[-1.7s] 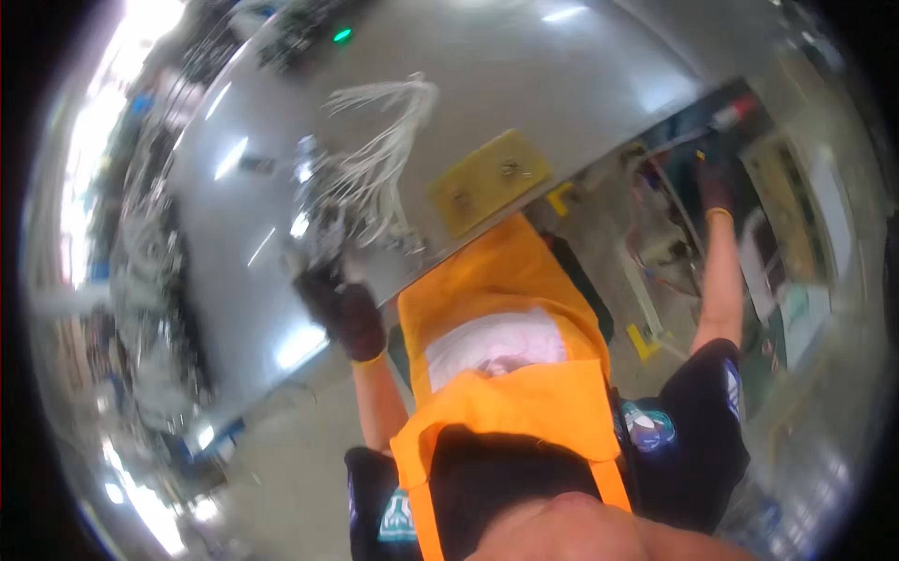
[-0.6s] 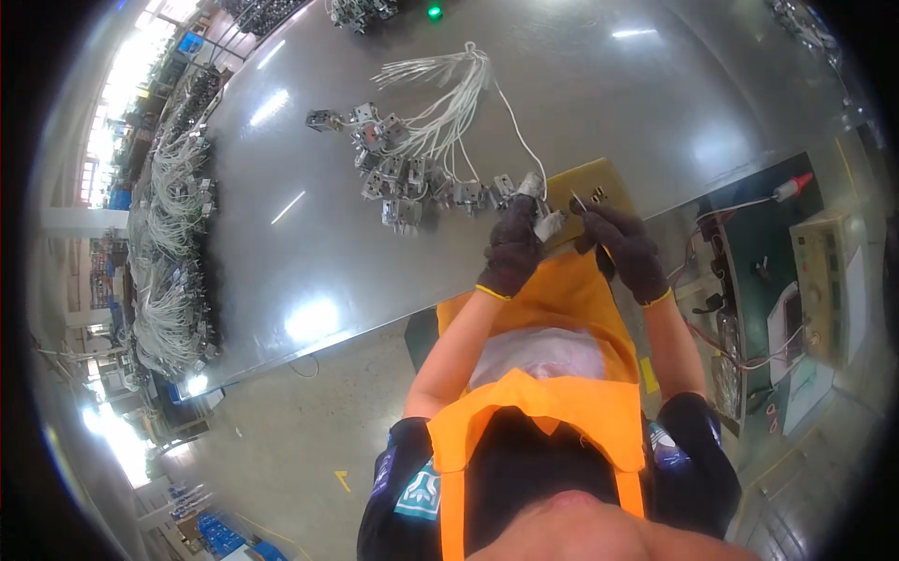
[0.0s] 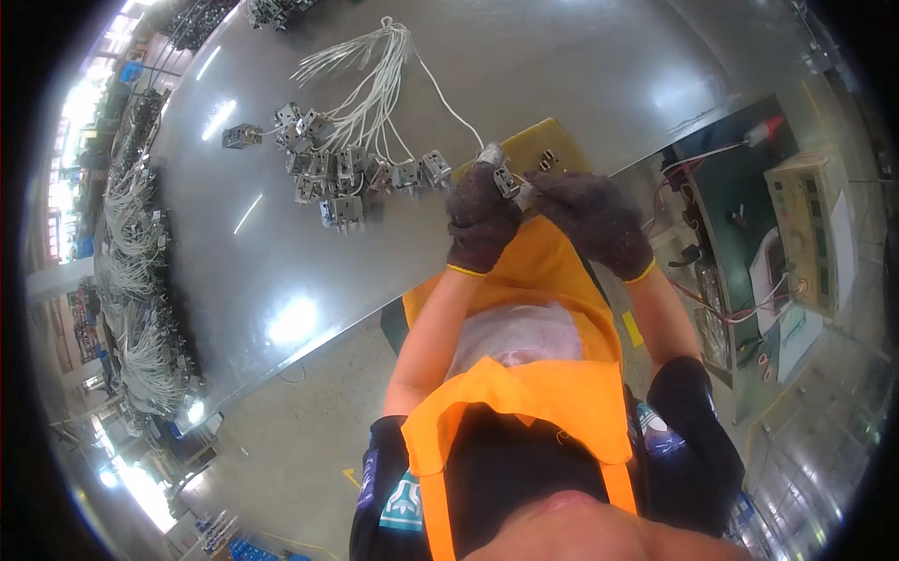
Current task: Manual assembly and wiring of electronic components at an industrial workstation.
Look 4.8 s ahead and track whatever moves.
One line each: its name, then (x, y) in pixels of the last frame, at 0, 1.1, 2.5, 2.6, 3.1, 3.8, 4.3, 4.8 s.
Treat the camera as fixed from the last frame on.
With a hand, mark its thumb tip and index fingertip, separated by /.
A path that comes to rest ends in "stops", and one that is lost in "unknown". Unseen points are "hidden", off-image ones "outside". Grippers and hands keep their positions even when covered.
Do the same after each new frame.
yellow-handled screwdriver: (525, 181) (548, 190) hidden hidden (576, 161) (542, 174) hidden hidden
metal thermostat with white lead: (504, 180) (523, 193) (523, 193) (523, 193) (584, 131) (612, 142) stops
metal thermostat with white lead: (435, 168) (435, 168) (483, 210) (486, 212) (456, 227) (487, 179) (507, 167) (508, 176)
left hand: (526, 187)/(496, 152) (296, 148)/(249, 155) (493, 206)/(497, 172) (486, 236)/(499, 207) (485, 226)/(443, 204) (516, 185)/(485, 159) (526, 184)/(512, 157) (520, 190)/(503, 158)
right hand: (538, 201)/(531, 177) (529, 211)/(547, 137) (452, 274)/(436, 247) (494, 296)/(472, 277) (561, 172)/(548, 140) (551, 184)/(539, 158) (530, 190)/(525, 174) (536, 198)/(526, 177)

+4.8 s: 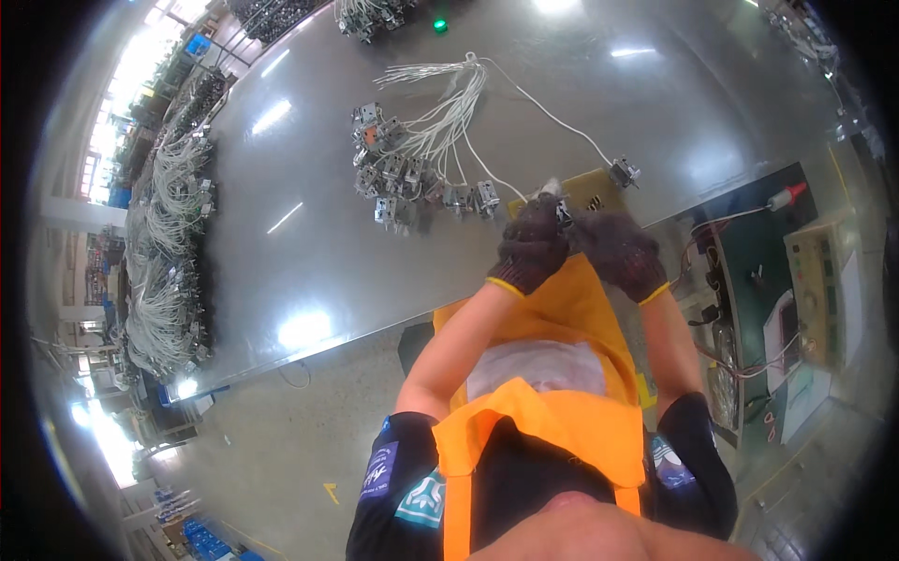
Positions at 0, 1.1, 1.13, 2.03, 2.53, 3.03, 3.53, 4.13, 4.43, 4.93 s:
yellow-handled screwdriver: hidden (596, 206) (592, 210) (568, 224) (556, 231) (570, 210) (603, 187) (586, 211) (578, 214) (565, 218)
metal thermostat with white lead: (560, 212) (629, 184) stops
metal thermostat with white lead: (485, 198) (542, 212) (542, 214) (561, 213) (561, 192) (586, 180) (608, 161) (611, 176) stops
metal thermostat with white lead: hidden (500, 211) (500, 211) (500, 211) (511, 203) (520, 195) (545, 206) (546, 211) (558, 208) (559, 211)
left hand: (568, 228)/(558, 197) (560, 221)/(538, 187) (559, 222)/(539, 187) (567, 225)/(559, 190) (499, 228)/(511, 194) (521, 223)/(527, 190) (556, 218)/(540, 180) (557, 217)/(538, 185) (570, 224)/(560, 192) (565, 227)/(555, 194)
right hand: (582, 236)/(575, 217) (612, 208)/(601, 193) (605, 216)/(595, 200) (578, 232)/(580, 226) (539, 247)/(534, 229) (560, 216)/(564, 185) (589, 195)/(592, 167) (593, 223)/(584, 208) (570, 229)/(567, 214) (570, 231)/(572, 216)

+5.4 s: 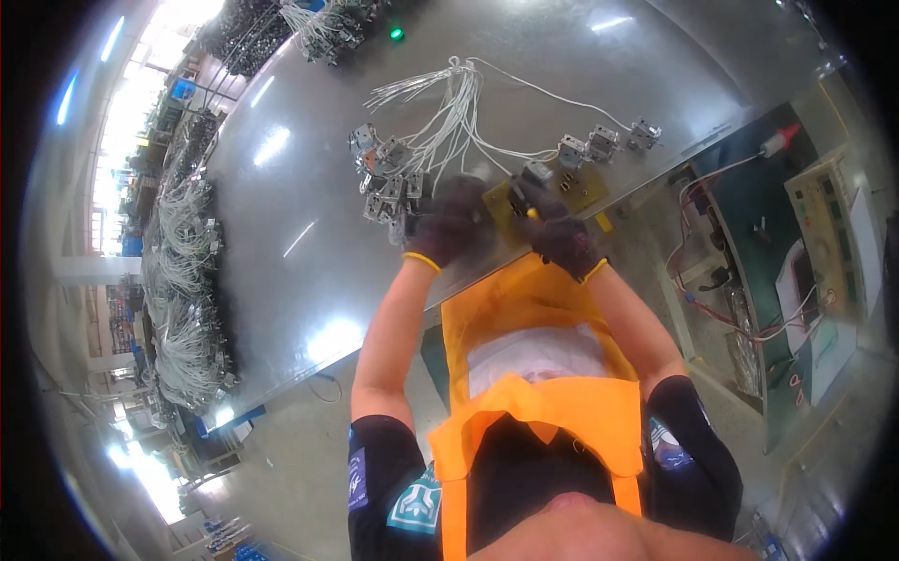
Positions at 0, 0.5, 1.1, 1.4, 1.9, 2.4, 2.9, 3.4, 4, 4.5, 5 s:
yellow-handled screwdriver: (528, 208) (591, 160) hidden hidden hidden (537, 195) (497, 228) (557, 166) hidden hidden (498, 262)
metal thermostat with white lead: (537, 175) (584, 132) (576, 144) (576, 144) (576, 144) hidden hidden hidden hidden hidden hidden
metal thermostat with white lead: hidden (490, 195) (527, 198) (529, 194) (517, 196) (546, 165) (553, 112) stops
metal thermostat with white lead: hidden hidden hidden hidden hidden hidden (518, 183) (538, 141) (529, 138) stops
metal thermostat with white lead: hidden hidden hidden hidden hidden hidden (473, 247) (492, 205) (526, 195) (527, 191) (508, 204)
left hand: (467, 210)/(481, 182) (497, 211)/(490, 176) (551, 220)/(523, 181) (553, 210)/(530, 179) (489, 228)/(493, 191) (411, 210)/(400, 171) (478, 258)/(463, 228) (496, 211)/(483, 177) (551, 210)/(527, 178) (557, 204)/(534, 176) (444, 181)/(431, 141)
right hand: (517, 212)/(516, 178) (571, 168)/(571, 140) (545, 216)/(537, 192) (544, 211)/(552, 207) (522, 231)/(513, 210) (518, 201)/(519, 176) (483, 241)/(478, 207) (541, 176)/(534, 154) (542, 215)/(541, 199) (546, 209)/(554, 207) (500, 263)/(487, 241)

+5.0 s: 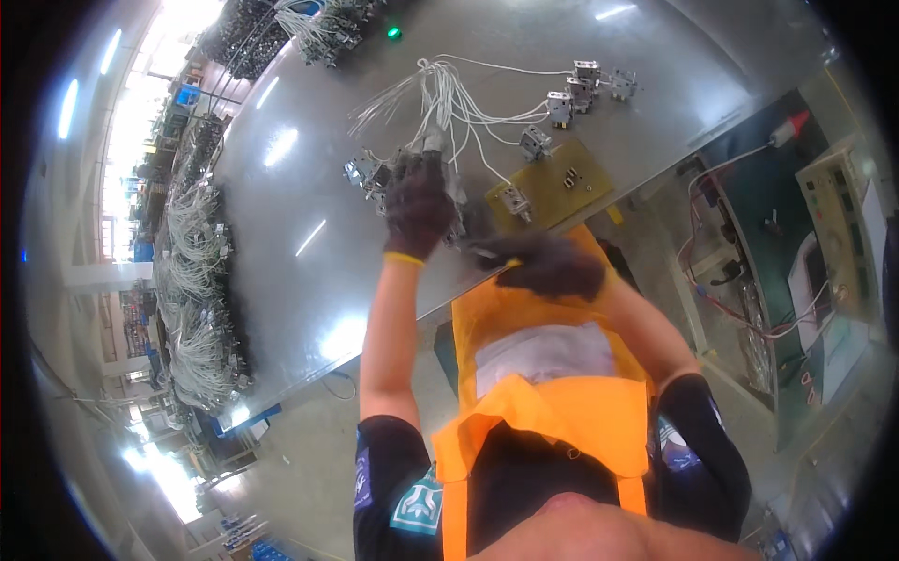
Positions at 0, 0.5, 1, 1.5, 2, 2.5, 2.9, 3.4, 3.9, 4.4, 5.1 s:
yellow-handled screwdriver: (506, 262) (571, 177) (498, 191) (464, 168) (573, 181) (557, 176) (548, 195) (537, 217) (526, 239) (561, 189) hidden
metal thermostat with white lead: (515, 203) (576, 141) (547, 166) (547, 166) (569, 152) (563, 152) (563, 152) (563, 152) (563, 152) hidden hidden
metal thermostat with white lead: hidden hidden hidden (461, 199) (504, 213) (511, 199) (522, 201) (532, 191) (521, 198) hidden hidden
metal thermostat with white lead: hidden hidden hidden hidden hidden hidden hidden (466, 181) (486, 167) (525, 160) (535, 175)
left hand: (451, 181)/(436, 142) (406, 176)/(393, 135) (462, 227)/(467, 196) (448, 217)/(418, 190) (522, 222)/(497, 186) (525, 202)/(500, 177) (537, 202)/(508, 172) (554, 207)/(535, 187) (496, 205)/(493, 168) (535, 197)/(515, 162) (544, 203)/(521, 185)
right hand: (508, 263)/(494, 241) (551, 181)/(551, 159) (483, 194)/(484, 165) (457, 177)/(456, 160) (559, 188)/(555, 174) (565, 191)/(554, 169) (557, 215)/(546, 195) (548, 205)/(557, 200) (532, 253)/(526, 236) (546, 194)/(540, 170) (585, 186)/(575, 176)

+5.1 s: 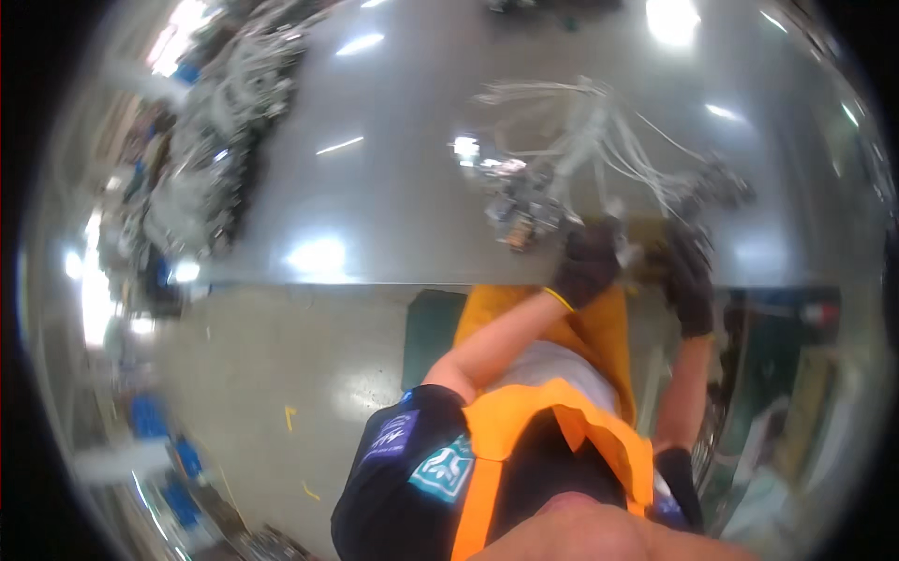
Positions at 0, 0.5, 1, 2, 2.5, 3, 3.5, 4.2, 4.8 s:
yellow-handled screwdriver: hidden hidden (659, 271) hidden hidden hidden hidden (636, 249) (642, 258)
metal thermostat with white lead: (631, 222) (633, 237) (625, 226) (677, 227) (677, 227) (677, 227) (677, 227) hidden hidden
metal thermostat with white lead: hidden hidden hidden (619, 240) (627, 237) (620, 237) (612, 237) (654, 219) (664, 224)
metal thermostat with white lead: hidden hidden hidden hidden hidden hidden hidden (599, 237) (617, 238)
left hand: (624, 250)/(614, 222) (634, 248)/(634, 228) (618, 257)/(629, 213) (626, 252)/(626, 219) (636, 252)/(636, 227) (628, 269)/(616, 213) (576, 241)/(574, 206) (592, 234)/(606, 202) (629, 250)/(624, 207)
right hand: (668, 259)/(662, 245) (642, 261)/(645, 252) (637, 269)/(638, 254) (641, 264)/(644, 245) (637, 261)/(642, 260) (467, 320)/(462, 309) (424, 342)/(425, 326) (626, 247)/(629, 220) (644, 267)/(642, 245)

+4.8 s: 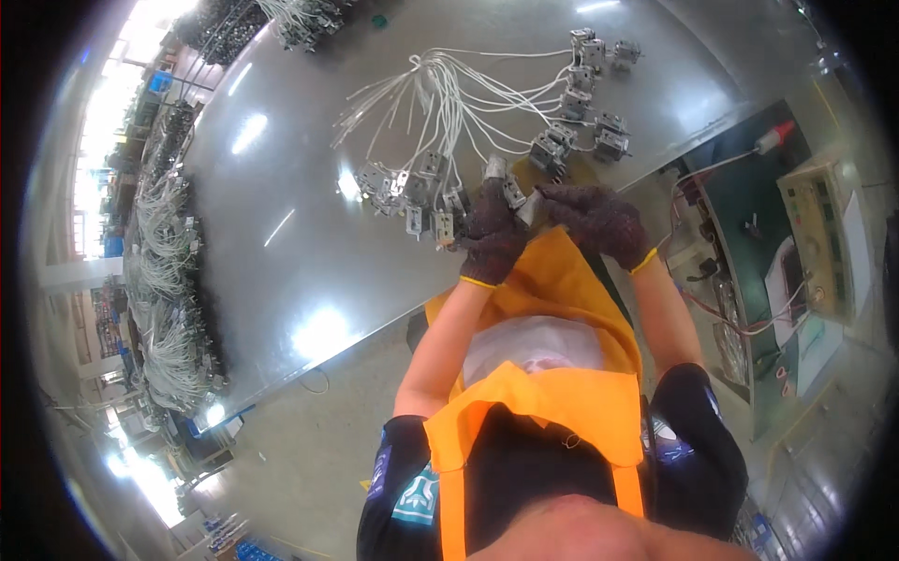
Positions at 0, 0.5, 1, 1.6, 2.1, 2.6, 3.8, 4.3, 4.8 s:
yellow-handled screwdriver: (545, 199) (524, 225) (504, 251) (579, 158) (554, 188) hidden (559, 211) (528, 198) (558, 162)
metal thermostat with white lead: (513, 194) (525, 189) (507, 197) (593, 130) (590, 161) (590, 161) hidden hidden hidden
metal thermostat with white lead: hidden hidden hidden (481, 176) (505, 193) (521, 191) (514, 204) (520, 155) (543, 142)
metal thermostat with white lead: hidden hidden hidden hidden hidden hidden hidden (481, 172) (489, 196)
left hand: (530, 198)/(500, 162) (542, 206)/(525, 192) (449, 163)/(425, 124) (505, 192)/(491, 153) (527, 197)/(493, 164) (524, 198)/(507, 162) (522, 237)/(508, 200) (497, 200)/(481, 169) (505, 195)/(483, 174)
right hand: (549, 207)/(539, 186) (541, 208)/(546, 201) (501, 264)/(489, 239) (564, 161)/(565, 137) (567, 202)/(553, 180) (535, 205)/(538, 198) (536, 229)/(527, 214) (515, 207)/(509, 171) (554, 182)/(540, 164)

